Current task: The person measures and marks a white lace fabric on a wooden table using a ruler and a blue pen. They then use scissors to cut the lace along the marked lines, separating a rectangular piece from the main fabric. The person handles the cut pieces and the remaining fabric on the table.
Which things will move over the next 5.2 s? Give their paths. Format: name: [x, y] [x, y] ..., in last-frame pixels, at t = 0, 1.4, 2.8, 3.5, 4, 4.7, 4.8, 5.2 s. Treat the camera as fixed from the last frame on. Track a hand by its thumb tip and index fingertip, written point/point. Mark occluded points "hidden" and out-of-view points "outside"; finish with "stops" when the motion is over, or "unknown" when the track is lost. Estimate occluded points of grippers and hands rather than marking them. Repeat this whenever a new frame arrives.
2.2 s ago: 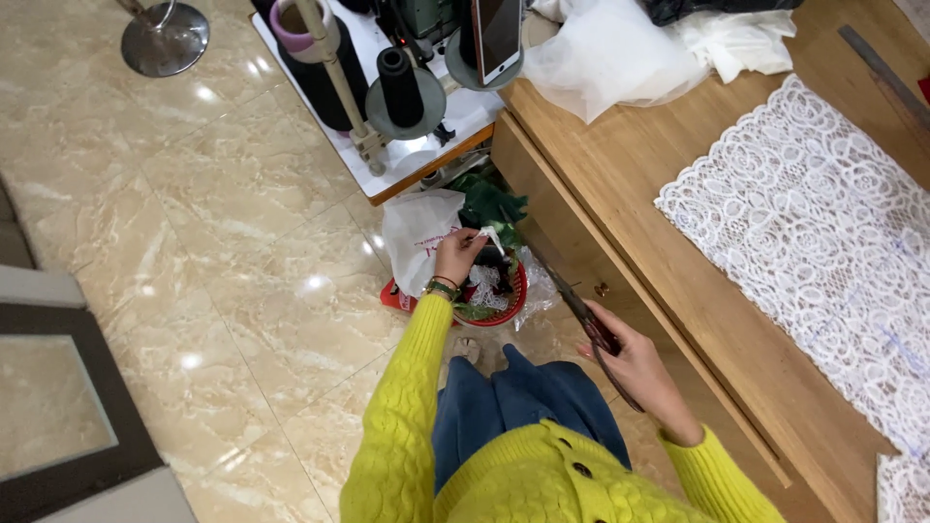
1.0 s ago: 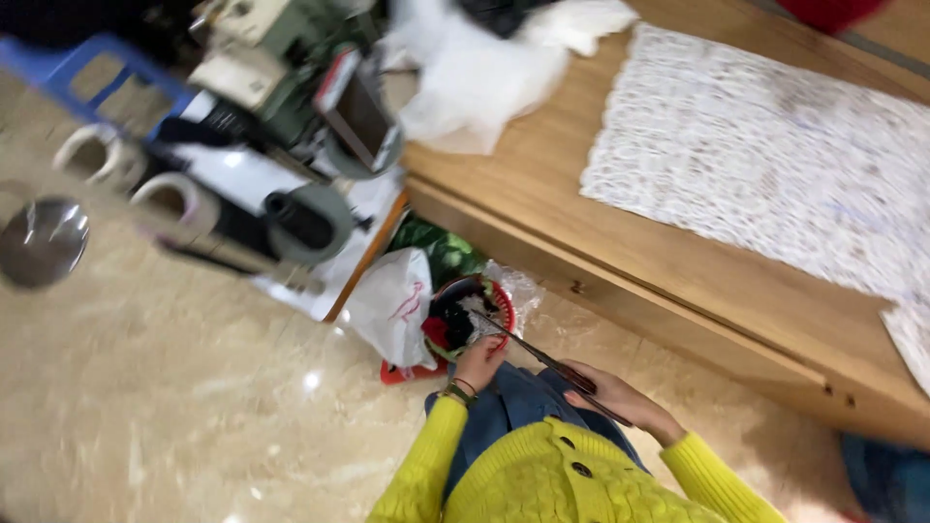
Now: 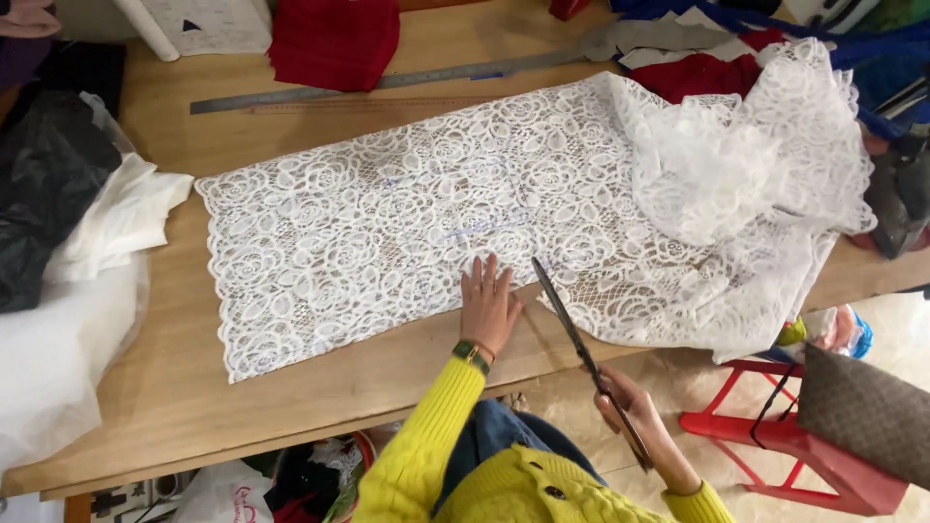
large dark tailor's scissors: [594, 372] [594, 177] [555, 129] [550, 133] [561, 123] [534, 129] [532, 131] [530, 137]
left hand: [524, 302]/[509, 269] [516, 244]/[509, 216] [530, 248]/[520, 220] [533, 246]/[521, 218] [523, 220]/[498, 200] [463, 181]/[433, 162] [463, 182]/[432, 162] [463, 179]/[425, 164]
right hand: [598, 400]/[583, 369] [606, 161]/[601, 208] [571, 128]/[546, 144] [562, 131]/[546, 143] [569, 114]/[561, 148] [544, 124]/[528, 152] [540, 126]/[528, 156] [533, 141]/[534, 158]

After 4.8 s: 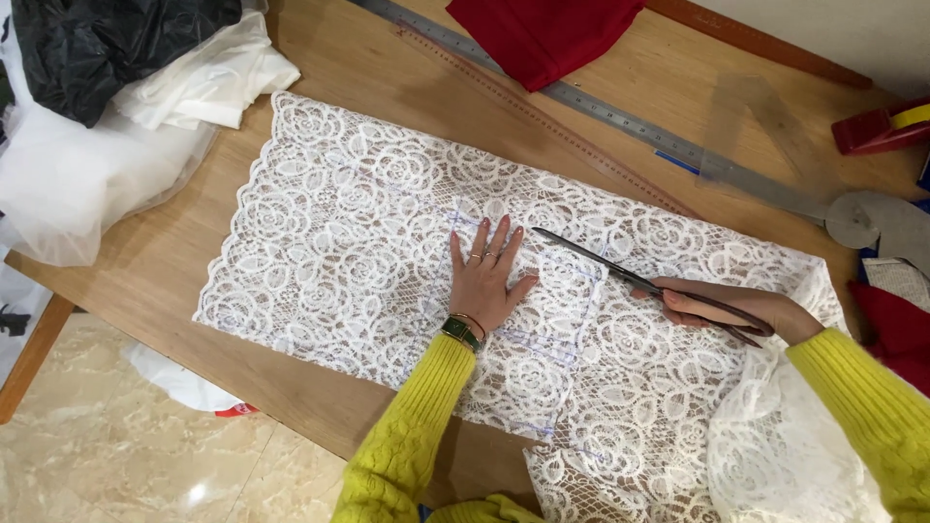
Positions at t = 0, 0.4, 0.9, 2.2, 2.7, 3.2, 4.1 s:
large dark tailor's scissors: [652, 289] [646, 288] [617, 271] [574, 250] [527, 230] [533, 232] [479, 211]
left hand: [535, 275]/[520, 227] [536, 275]/[512, 225] [537, 275]/[496, 222] [532, 284]/[492, 249] [523, 278]/[483, 247] stops
right hand: [663, 298]/[626, 305] [644, 300]/[633, 310] [621, 284]/[607, 280] [574, 252]/[571, 264] [527, 235]/[523, 241] [534, 223]/[533, 232] [470, 208]/[486, 225]

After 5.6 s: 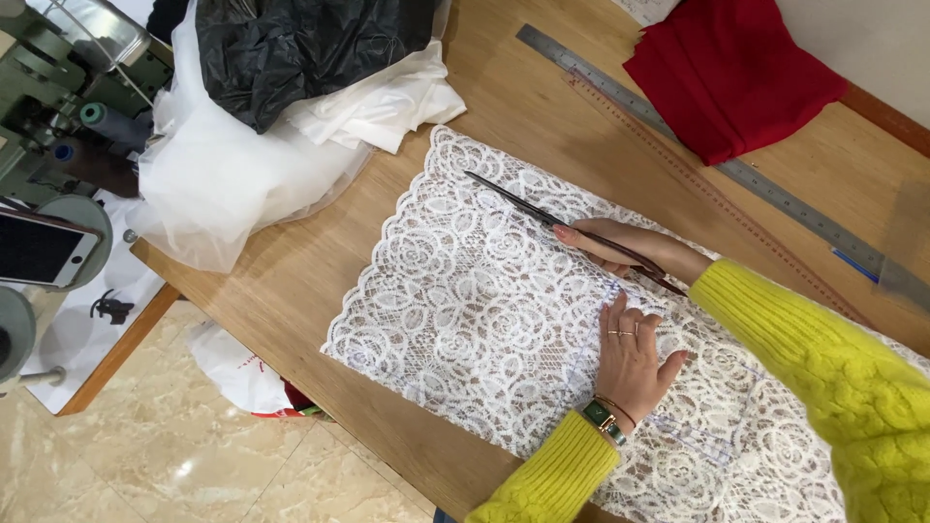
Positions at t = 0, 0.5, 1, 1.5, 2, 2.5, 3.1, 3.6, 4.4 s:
large dark tailor's scissors: [573, 231] [540, 213] [524, 210] [552, 228] outside outside outside outside outside
rectangular white lace panel with blue marks: [530, 337] [530, 337] [530, 337] [530, 337] [529, 353] [495, 347] [516, 353] [508, 364] [511, 367]
left hand: [684, 352]/[658, 324] [684, 352]/[660, 324] [684, 353]/[660, 324] [682, 358]/[658, 327] [679, 356]/[662, 327] [651, 376]/[640, 328] [737, 462]/[735, 407] [714, 506]/[714, 446] [720, 500]/[711, 446]
right hand: [556, 224]/[572, 252] [524, 208]/[542, 231] [508, 208]/[531, 231] [537, 229]/[567, 258] [804, 522]/outside outside outside outside outside

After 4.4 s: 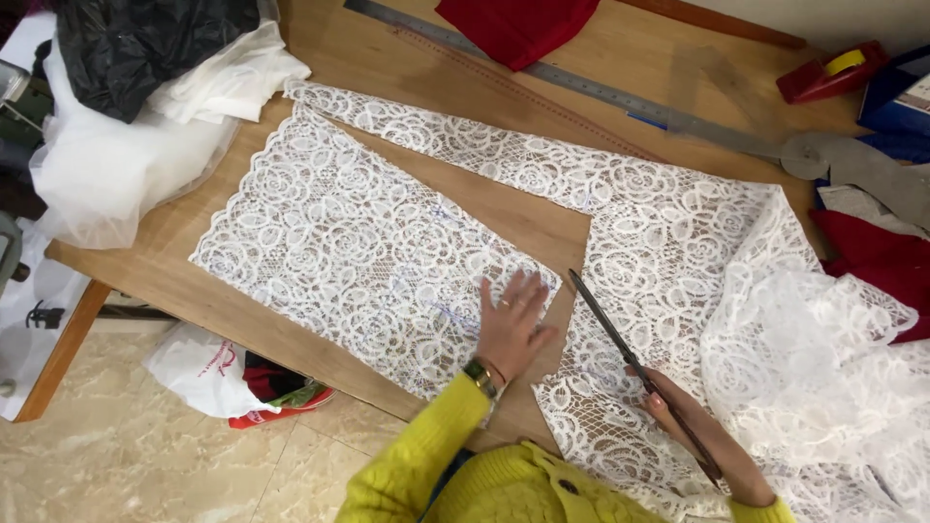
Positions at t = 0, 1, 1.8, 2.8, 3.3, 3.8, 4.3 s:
large dark tailor's scissors: [644, 378] [622, 318] [627, 321] [618, 311] [634, 286] stops
left hand: [558, 319]/[547, 281] [537, 306]/[546, 294] [538, 306]/[546, 294] [543, 305]/[546, 292] [500, 290]/[500, 266] [262, 209]/[231, 187] [262, 166]/[263, 181]
right hand: [646, 395]/[629, 367] [622, 330]/[611, 309] [624, 324]/[610, 323] [602, 317]/[605, 317] [633, 325]/[657, 286] [550, 317]/[566, 298] [487, 294]/[505, 287]

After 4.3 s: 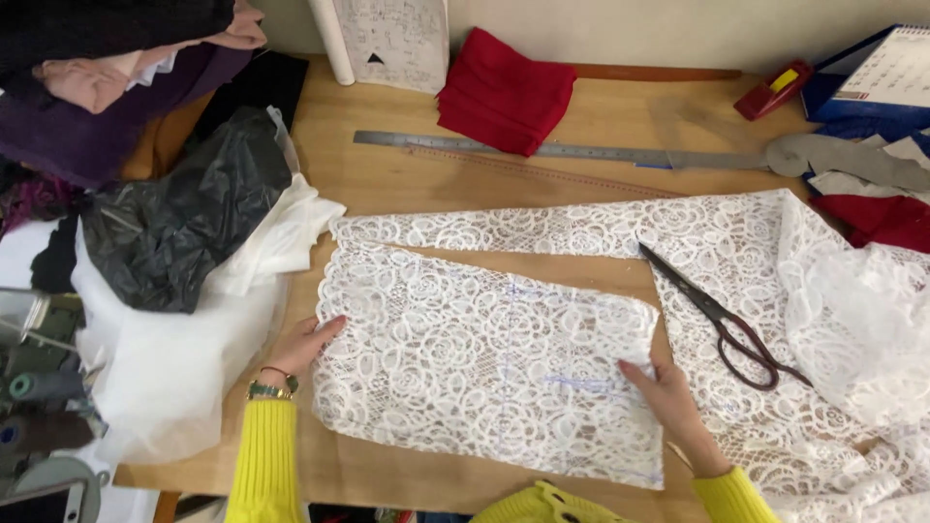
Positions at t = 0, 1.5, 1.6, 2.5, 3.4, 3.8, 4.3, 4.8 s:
large dark tailor's scissors: [718, 314] [712, 319] [715, 317] [917, 398] [872, 295] [879, 304] stops
large white lace fabric: [792, 320] [792, 320] [792, 320] [675, 313] [532, 313] [513, 330] [557, 311] [564, 303]
rectangular white lace panel with blue marks: [487, 363] [478, 122] stops
left hand: [354, 317]/[345, 329] [522, 362]/[511, 321] [525, 361]/[513, 320] [538, 297]/[533, 297] [641, 487]/[644, 458] [544, 510]/[565, 506] outside [397, 329]/[391, 314]
right hand: [610, 368]/[616, 354] [764, 385]/[777, 359] [759, 380]/[770, 350] [889, 459]/[911, 463] [862, 347]/[898, 352] [618, 366]/[636, 309] [840, 306]/[837, 312] [779, 356]/[793, 343]

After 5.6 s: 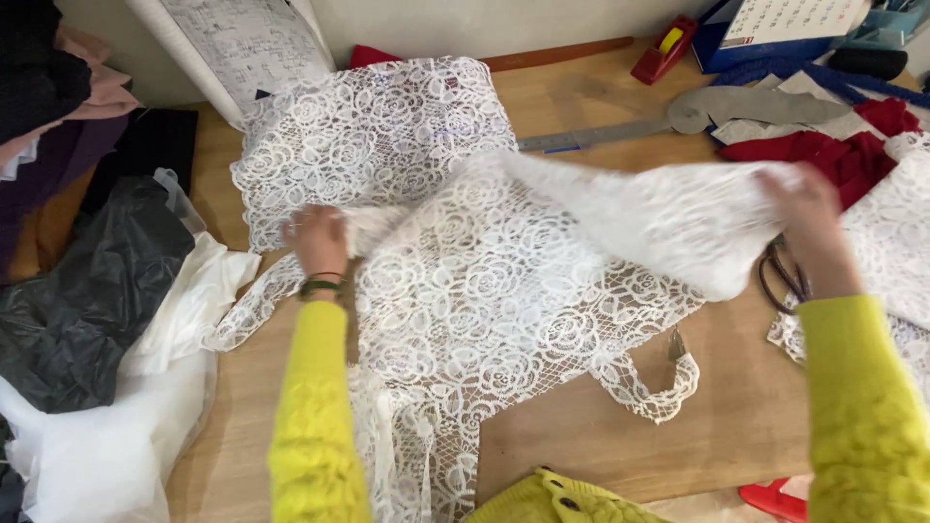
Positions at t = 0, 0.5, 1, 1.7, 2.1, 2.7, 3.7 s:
large white lace fabric: [501, 276] [501, 277] [502, 282] [499, 271] [500, 282] [511, 319] [510, 318]
left hand: [341, 218]/[341, 214] [136, 260]/[139, 266] [59, 204]/[53, 232] [373, 368]/[326, 339] [335, 450]/[272, 442] [271, 496]/[268, 495] [274, 489]/[270, 482]

